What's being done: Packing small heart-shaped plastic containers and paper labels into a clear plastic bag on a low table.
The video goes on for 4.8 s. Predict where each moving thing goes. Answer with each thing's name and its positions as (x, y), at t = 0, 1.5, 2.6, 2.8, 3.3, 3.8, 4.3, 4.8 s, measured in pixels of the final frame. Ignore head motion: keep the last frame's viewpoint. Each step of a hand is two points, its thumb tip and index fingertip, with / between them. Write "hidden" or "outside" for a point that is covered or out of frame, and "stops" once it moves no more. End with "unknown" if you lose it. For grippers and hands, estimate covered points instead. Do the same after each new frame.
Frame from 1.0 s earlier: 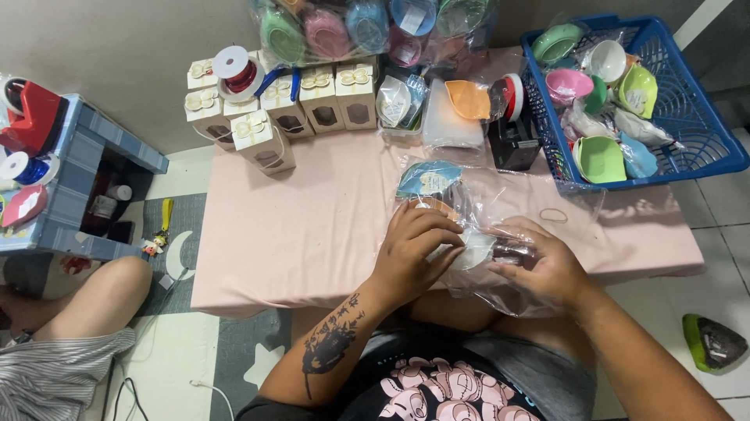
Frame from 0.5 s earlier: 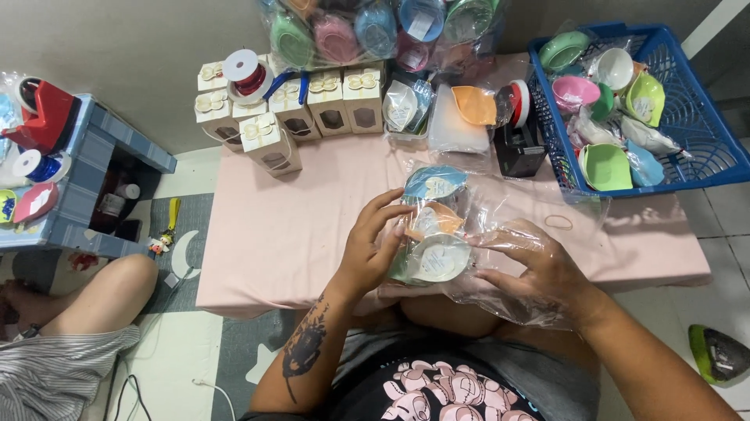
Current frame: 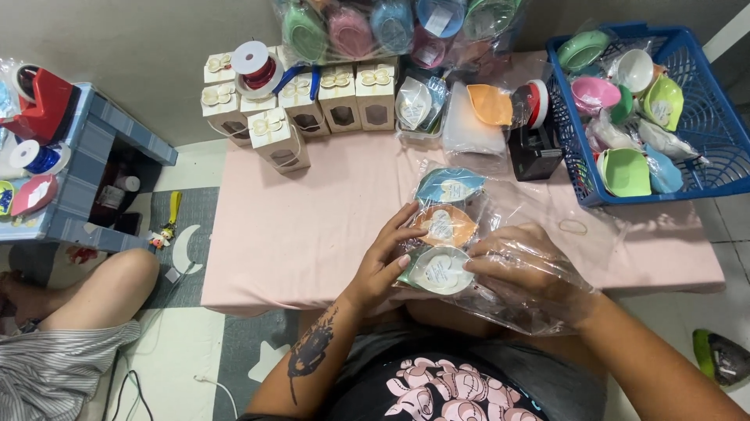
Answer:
left hand: (410, 257)/(428, 231) (441, 252)/(439, 247) (448, 251)/(447, 246) (455, 261)/(456, 232) (432, 316)/(424, 245) (429, 297)/(430, 247) (431, 291)/(433, 257) (433, 283)/(436, 243)
right hand: (479, 277)/(468, 267) (471, 279)/(456, 260) (471, 280)/(462, 246) (471, 292)/(459, 265) (483, 299)/(474, 279) (468, 284)/(460, 275) (466, 282)/(472, 257) (467, 283)/(460, 264)

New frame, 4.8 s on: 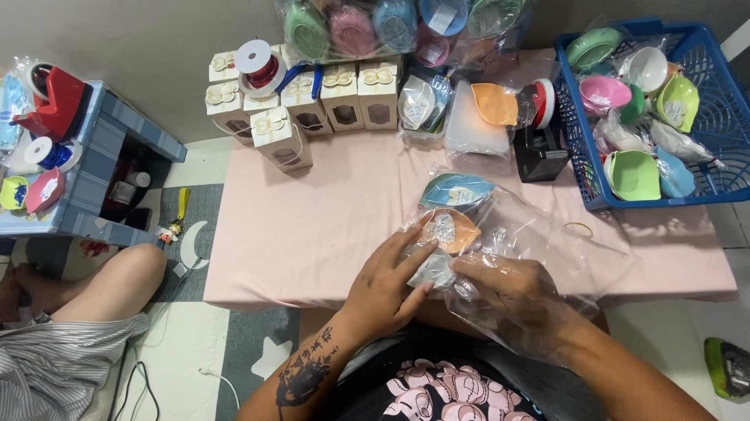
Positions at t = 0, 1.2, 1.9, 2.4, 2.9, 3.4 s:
clear plastic bag: (510, 255) (505, 249) (492, 247) (504, 243) (504, 248) (519, 244)
white leaf-shaped dish with label: (432, 270) hidden hidden hidden hidden (451, 272)
blue leaf-shaped dish with label: (456, 192) (460, 190) (438, 187) (430, 186) (416, 192) (416, 192)
left hand: (430, 284)/(434, 243) (472, 251)/(475, 204) (480, 240)/(467, 185) (477, 239)/(464, 187) (473, 233)/(448, 184) (447, 157)/(439, 124)
right hand: (466, 284)/(458, 264) (490, 219)/(489, 204) (484, 212)/(475, 198) (500, 218)/(493, 194) (598, 230)/(586, 221) outside

